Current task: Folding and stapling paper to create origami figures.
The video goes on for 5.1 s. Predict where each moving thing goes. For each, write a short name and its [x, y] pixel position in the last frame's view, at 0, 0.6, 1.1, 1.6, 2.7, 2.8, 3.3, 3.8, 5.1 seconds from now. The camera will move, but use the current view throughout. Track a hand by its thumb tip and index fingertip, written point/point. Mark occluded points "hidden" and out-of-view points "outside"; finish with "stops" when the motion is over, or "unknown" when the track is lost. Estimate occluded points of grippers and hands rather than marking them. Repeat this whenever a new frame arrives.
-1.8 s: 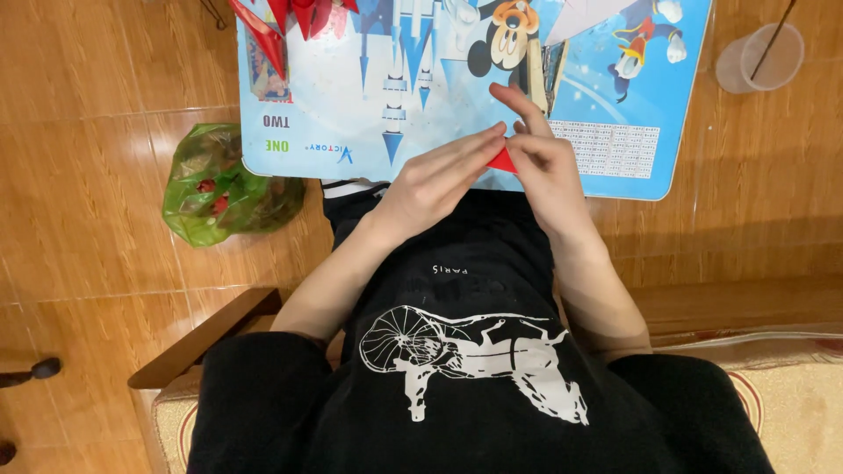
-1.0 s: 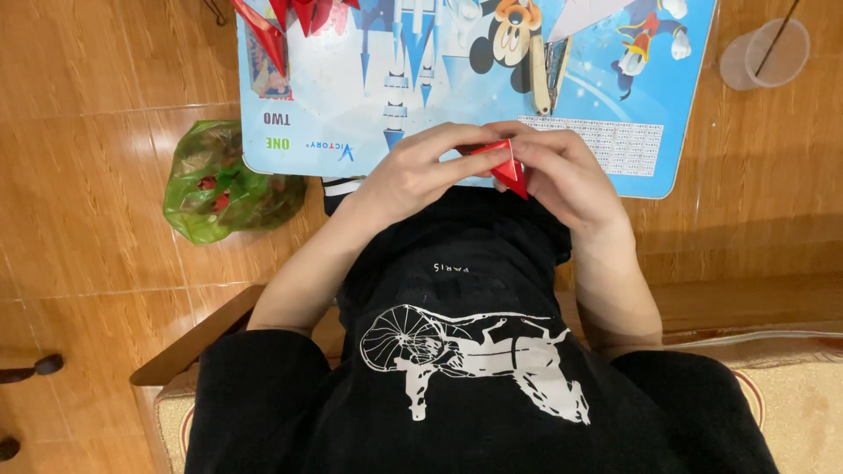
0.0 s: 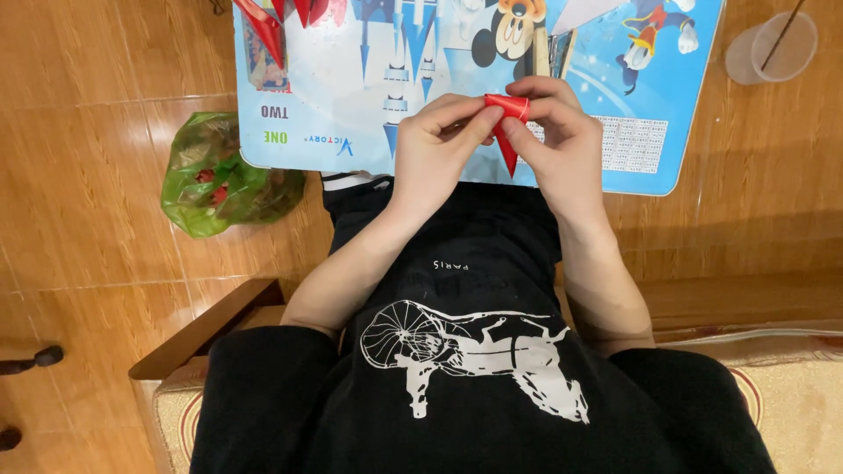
red folded paper cone: [507, 126] [509, 127] [516, 119] [486, 85] [517, 84] [513, 84] [518, 94] [507, 78] [508, 126]
left hand: [491, 115]/[495, 104] [496, 114]/[502, 101] [502, 113]/[506, 96] [455, 77]/[473, 65] [500, 92]/[503, 50] [502, 88]/[500, 50] [503, 106]/[516, 79] [501, 98]/[502, 69] [489, 124]/[500, 101]
right hand: [506, 124]/[505, 113] [508, 124]/[506, 109] [513, 119]/[516, 115] [504, 133]/[519, 93] [534, 78]/[547, 65] [532, 78]/[545, 67] [540, 83]/[547, 70] [518, 96]/[526, 76] [539, 112]/[543, 102]

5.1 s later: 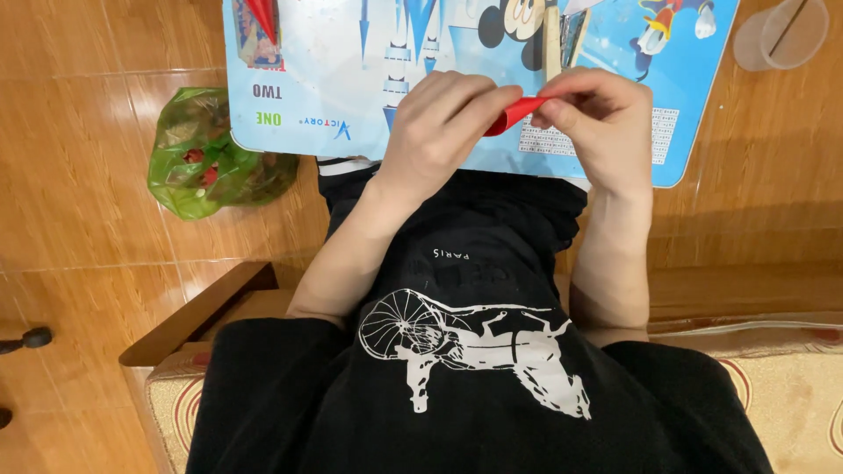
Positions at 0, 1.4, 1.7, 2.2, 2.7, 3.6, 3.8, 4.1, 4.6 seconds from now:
red folded paper cone: [515, 113] [481, 52] [493, 61] [482, 51] [490, 49] [519, 113] [541, 89] [525, 75] [455, 56]
left hand: [495, 111]/[509, 87] [490, 89]/[490, 80] [499, 101]/[499, 92] [493, 79]/[493, 76] [497, 86]/[501, 78] [508, 138]/[501, 118] [505, 116]/[505, 56] [490, 80]/[498, 59] [420, 55]/[427, 44]
right hand: [547, 99]/[552, 88] [492, 122]/[508, 111] [534, 109]/[539, 91] [514, 116]/[523, 98] [515, 109]/[517, 102] [519, 131]/[524, 116] [541, 108]/[549, 88] [524, 90]/[520, 75] [531, 48]/[586, 11]

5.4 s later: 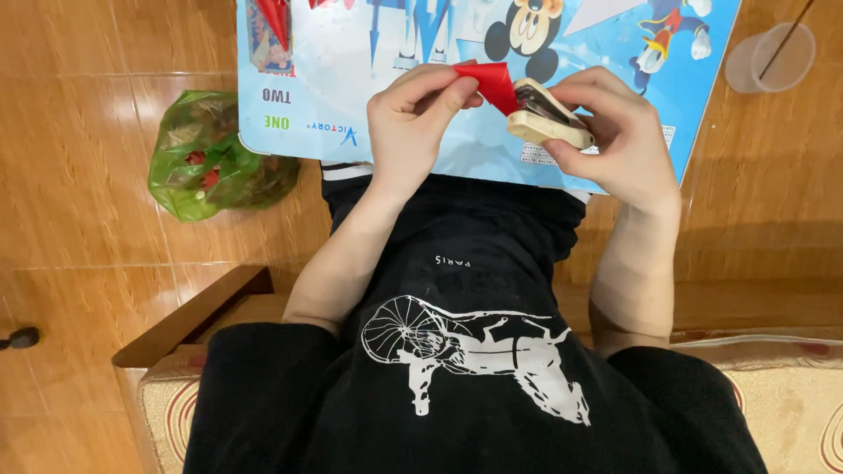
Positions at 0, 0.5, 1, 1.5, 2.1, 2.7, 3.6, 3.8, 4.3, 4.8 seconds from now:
red folded paper cone: [491, 83] [515, 100] [510, 112] [491, 74] [507, 68] [507, 124] [513, 142] [511, 142] [462, 90] [468, 43]
cream stapler: [547, 116] [545, 132] [546, 136] [519, 112] [570, 100] stops
left hand: [467, 84]/[472, 76] [495, 107]/[499, 97] [516, 153]/[513, 110] [476, 84]/[484, 57] [469, 75]/[444, 22] [502, 137]/[506, 111] [508, 148]/[508, 144] [504, 150]/[504, 144] [450, 70]/[459, 82] [469, 92]/[456, 50]
right hand: [547, 148]/[546, 96] [542, 158]/[543, 107] [541, 156]/[544, 112] [519, 137]/[522, 82] [538, 105]/[533, 78] [512, 114]/[512, 114] [523, 102]/[512, 98] [567, 62]/[540, 70] [478, 151]/[476, 149] [477, 118]/[469, 114]

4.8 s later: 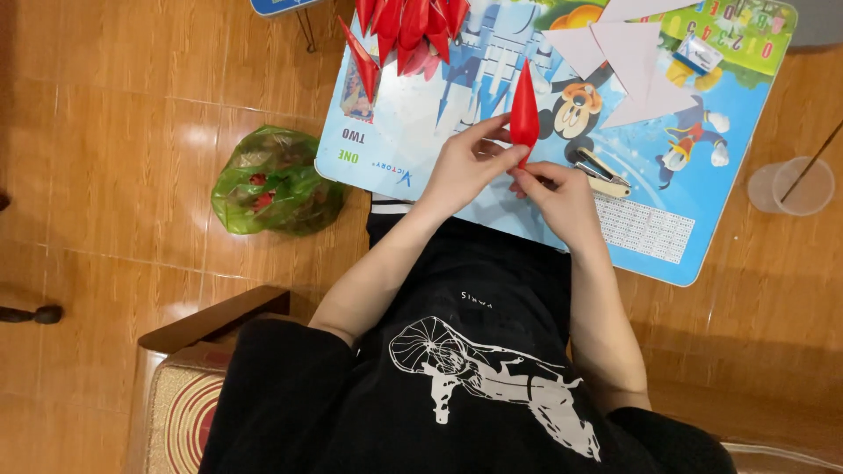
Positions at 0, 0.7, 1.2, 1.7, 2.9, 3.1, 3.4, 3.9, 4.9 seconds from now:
red folded paper cone: [524, 115] [369, 63] [391, 59] stops
cream stapler: [597, 172] [597, 172] [590, 167] [722, 151] hidden hidden [728, 133] stops
red and white paper triangle: [630, 54] [630, 54] [630, 54] [630, 54] [690, 93] [701, 80] [627, 131] [620, 127] [619, 150]
red and white paper triangle: [577, 49] [577, 49] [577, 49] [577, 49] [572, 80] [568, 82] [578, 95] [572, 160] [580, 176]
left hand: [519, 152]/[512, 119] [385, 60]/[358, 27] [502, 161]/[511, 146] [515, 176]/[525, 166] [553, 97]/[552, 70] [562, 95]/[561, 86] [572, 108]/[572, 119] [599, 142]/[605, 125] [592, 116]/[598, 109]
right hand: [519, 175]/[512, 171] [499, 186]/[497, 170] [561, 183]/[581, 145] [652, 122]/[686, 89] [704, 94]/[700, 105] [707, 95]/[704, 93] [626, 131]/[632, 114] [614, 130]/[624, 128] [608, 147]/[614, 138]

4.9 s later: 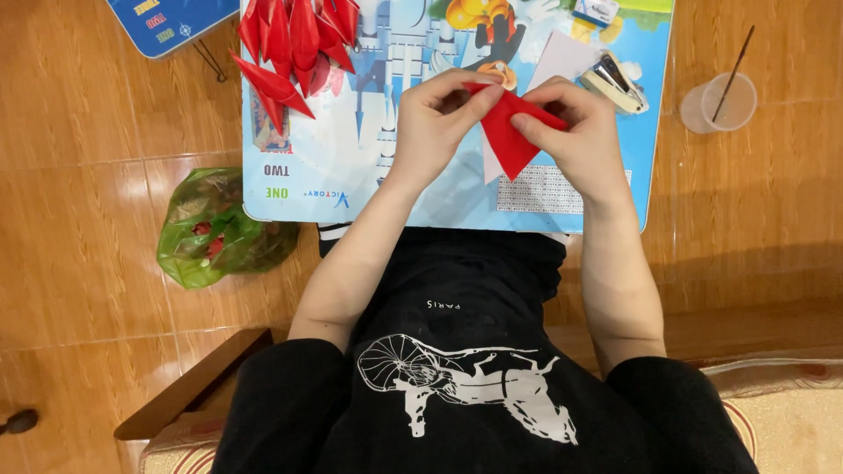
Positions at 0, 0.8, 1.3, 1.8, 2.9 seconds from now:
red and white paper triangle: [514, 129] [528, 117] stops
red and white paper triangle: [493, 158] [525, 116] stops
left hand: [491, 93]/[496, 84] [486, 96]/[482, 84] stops
right hand: [518, 119]/[522, 108] [556, 103]/[554, 93] stops

